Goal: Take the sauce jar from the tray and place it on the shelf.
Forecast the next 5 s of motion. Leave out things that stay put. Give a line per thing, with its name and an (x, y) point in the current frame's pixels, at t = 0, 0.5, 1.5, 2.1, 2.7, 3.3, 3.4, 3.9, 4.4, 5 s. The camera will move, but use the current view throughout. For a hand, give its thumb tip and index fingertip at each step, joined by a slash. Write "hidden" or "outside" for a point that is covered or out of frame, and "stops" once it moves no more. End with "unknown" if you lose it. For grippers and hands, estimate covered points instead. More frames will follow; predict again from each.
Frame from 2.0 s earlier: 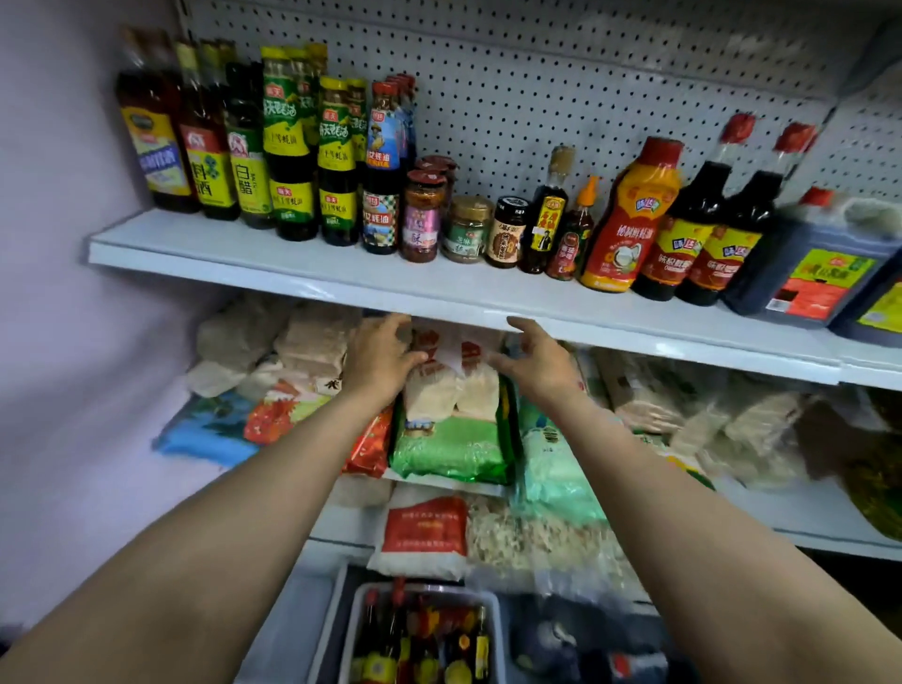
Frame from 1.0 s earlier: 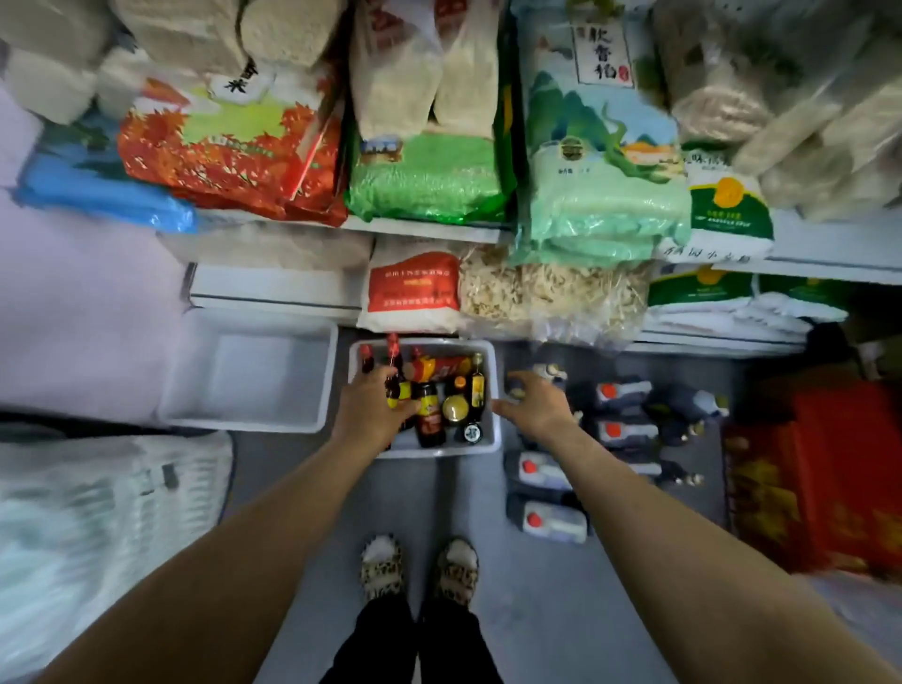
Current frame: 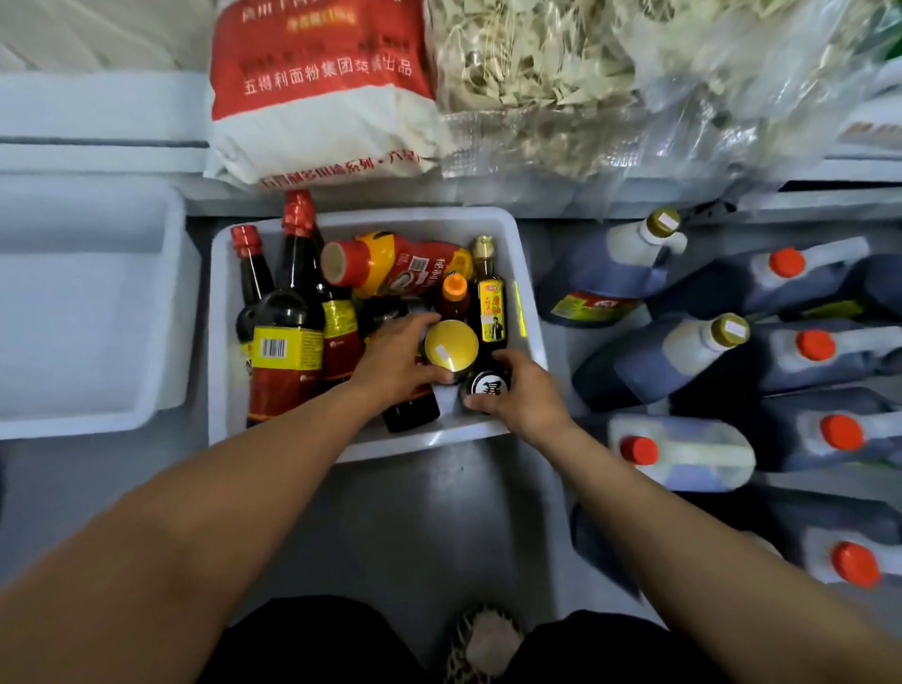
gold-lidded jar with green label: (451, 348) (451, 349) (450, 344) (409, 178) hidden hidden hidden hidden hidden hidden
black-lidded dark sauce jar: (488, 385) (489, 388) (530, 352) (574, 238) hidden hidden hidden hidden hidden hidden
left hand: (453, 381)/(437, 320) (456, 382)/(435, 320) (471, 369)/(437, 319) (418, 117)/(437, 169) unknown
right hand: (462, 402)/(493, 357) (467, 406)/(494, 369) (551, 313)/(538, 323) (609, 152)/(547, 205) unknown

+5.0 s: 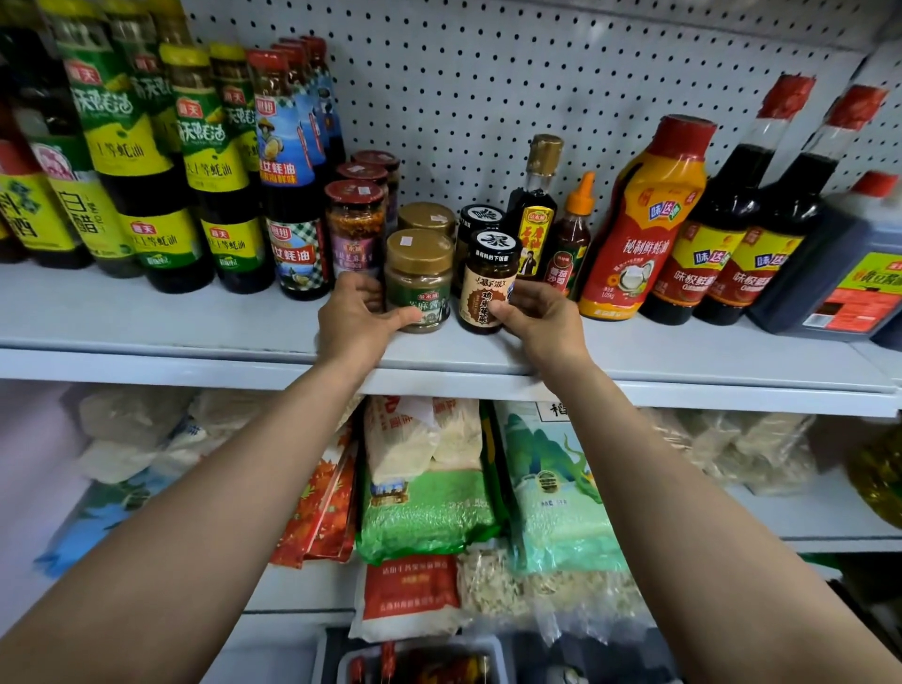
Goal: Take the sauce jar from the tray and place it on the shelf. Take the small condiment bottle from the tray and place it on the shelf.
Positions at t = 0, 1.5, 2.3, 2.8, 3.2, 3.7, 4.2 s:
gold-lidded jar with green label: (419, 281) (422, 262) (420, 258) (421, 257) (424, 260) (424, 260) hidden
black-lidded dark sauce jar: (488, 281) (478, 264) (477, 259) (477, 258) (481, 261) (481, 261) hidden
gold-lidded jar with green label: (426, 220) (427, 207) (423, 201) (427, 203) (427, 203) (427, 203) hidden
black-lidded dark sauce jar: (476, 223) (479, 208) (479, 205) (482, 205) (482, 205) (482, 205) hidden
left hand: (421, 310)/(380, 285) (431, 287)/(398, 301) (427, 281)/(405, 305) (427, 287)/(404, 311) (439, 362)/(410, 359) (472, 586)/(440, 532) outside
right hand: (491, 307)/(506, 290) (477, 288)/(499, 298) (478, 286)/(496, 295) (480, 294)/(498, 300) (483, 392)/(493, 358) (530, 594)/(525, 519) outside

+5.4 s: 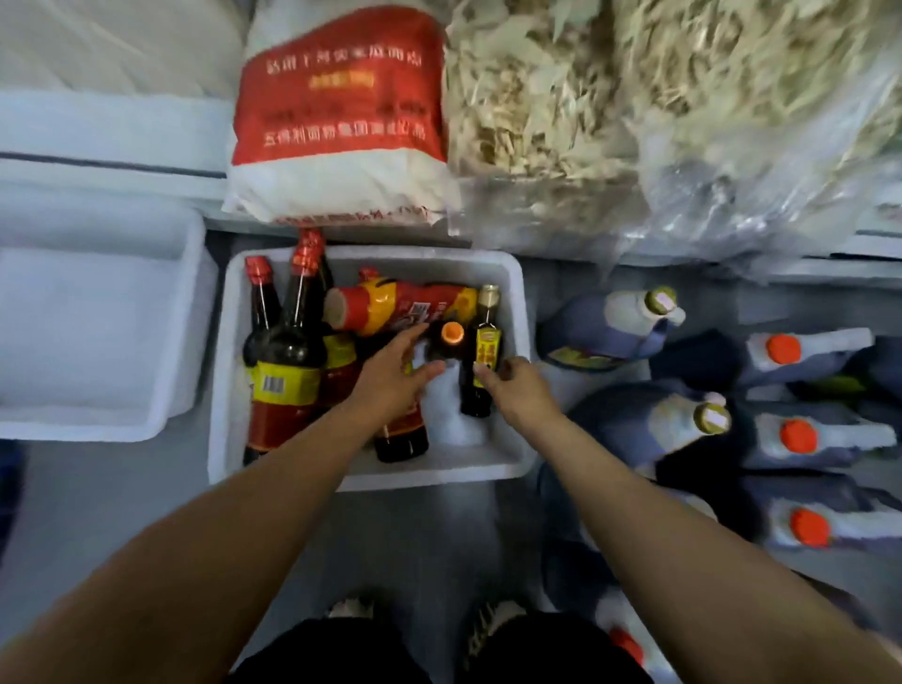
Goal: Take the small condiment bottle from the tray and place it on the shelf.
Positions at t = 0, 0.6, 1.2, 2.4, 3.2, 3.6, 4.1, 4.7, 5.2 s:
small red bottle with orange nozzle: (450, 340) (438, 342) (397, 364) (392, 375) hidden hidden hidden hidden hidden
slim dark bottle with yellow label and gold cap: (482, 353) (453, 390) (438, 404) (447, 355) hidden hidden hidden hidden hidden
left hand: (443, 365)/(426, 325) (455, 355)/(451, 323) (399, 299)/(411, 323) (396, 292)/(420, 329) unknown
right hand: (474, 366)/(491, 377) (466, 366)/(466, 374) (448, 387)/(453, 401) (446, 387)/(444, 396) unknown

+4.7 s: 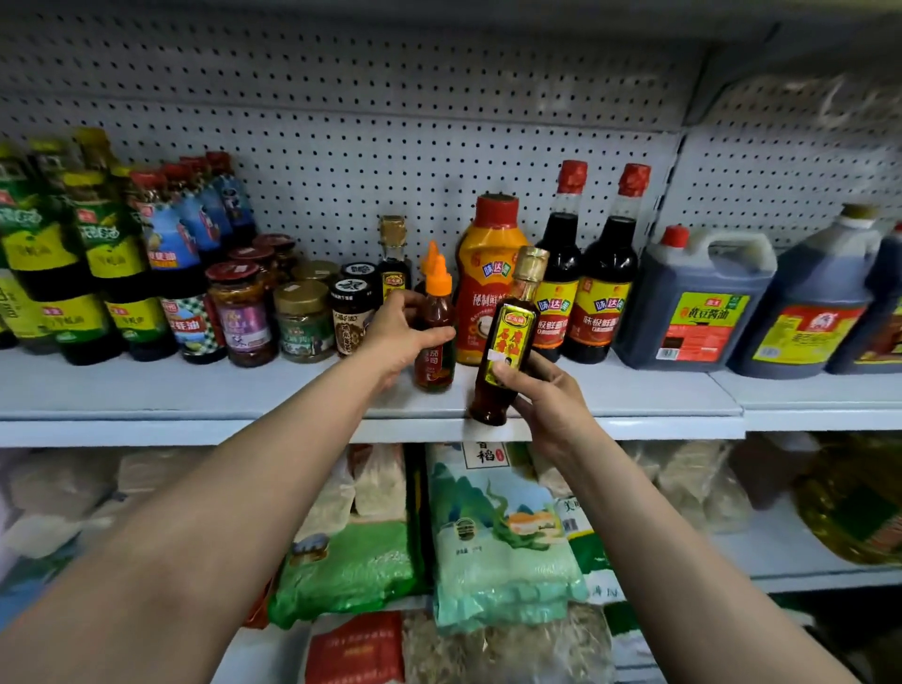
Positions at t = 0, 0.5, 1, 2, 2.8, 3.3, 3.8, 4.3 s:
small red bottle with orange nozzle: (434, 324) (447, 327) (449, 305) (448, 325) (437, 323) (434, 321) (432, 318) (431, 312)
slim dark bottle with yellow label and gold cap: (507, 340) (493, 339) (414, 331) (387, 310) (388, 308) (389, 307) (390, 304) (390, 299)
slim dark bottle with yellow label and gold cap: (393, 264) (393, 264) (393, 264) (377, 255) (385, 224) (387, 223) stops
left hand: (452, 334)/(425, 303) (469, 336)/(434, 305) (388, 272)/(381, 227) (397, 290)/(396, 228) (399, 308)/(394, 224) (400, 307)/(396, 222) (400, 304)/(394, 223) (397, 299)/(393, 219)
right hand: (493, 369)/(495, 350) (472, 371)/(480, 352) (393, 369)/(426, 345) (442, 357)/(472, 329) (436, 359)/(457, 339) (428, 356)/(451, 342) (432, 357)/(453, 342) (433, 349)/(449, 341)

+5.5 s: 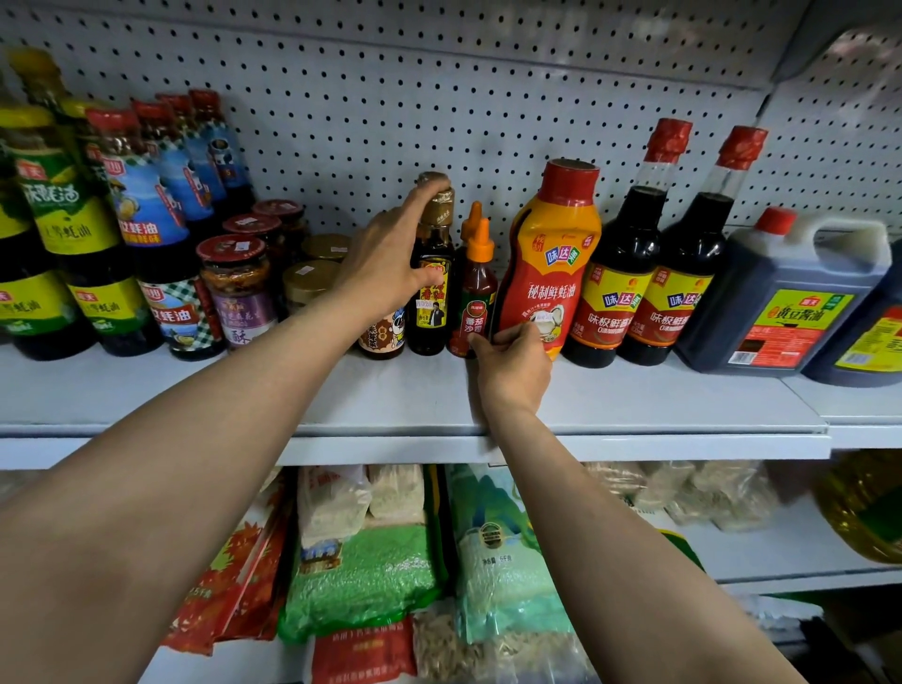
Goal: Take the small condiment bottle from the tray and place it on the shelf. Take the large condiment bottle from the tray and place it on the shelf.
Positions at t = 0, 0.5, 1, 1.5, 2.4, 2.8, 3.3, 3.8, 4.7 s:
small red bottle with orange nozzle: (474, 295) (478, 294) (482, 322) stops
left hand: (441, 280)/(439, 179) (433, 311)/(396, 203) (379, 420)/(354, 360) (351, 653)/(341, 573) outside outside outside outside outside
right hand: (476, 333)/(502, 342) (473, 336)/(499, 341) (467, 415)/(492, 390) (433, 667)/(455, 589) outside outside outside outside outside

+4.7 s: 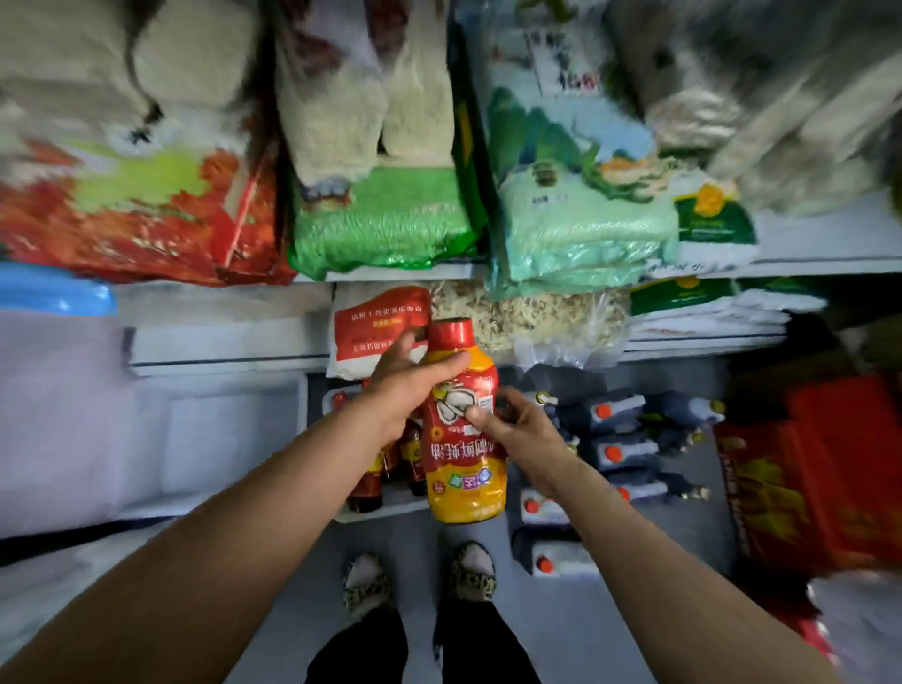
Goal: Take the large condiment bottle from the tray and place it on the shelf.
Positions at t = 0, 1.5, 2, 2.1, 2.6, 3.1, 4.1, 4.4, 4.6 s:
large orange oyster sauce bottle with red cap: (462, 427) outside outside outside outside outside outside outside outside
right hand: (468, 416)/(471, 402) outside outside outside outside outside outside outside outside

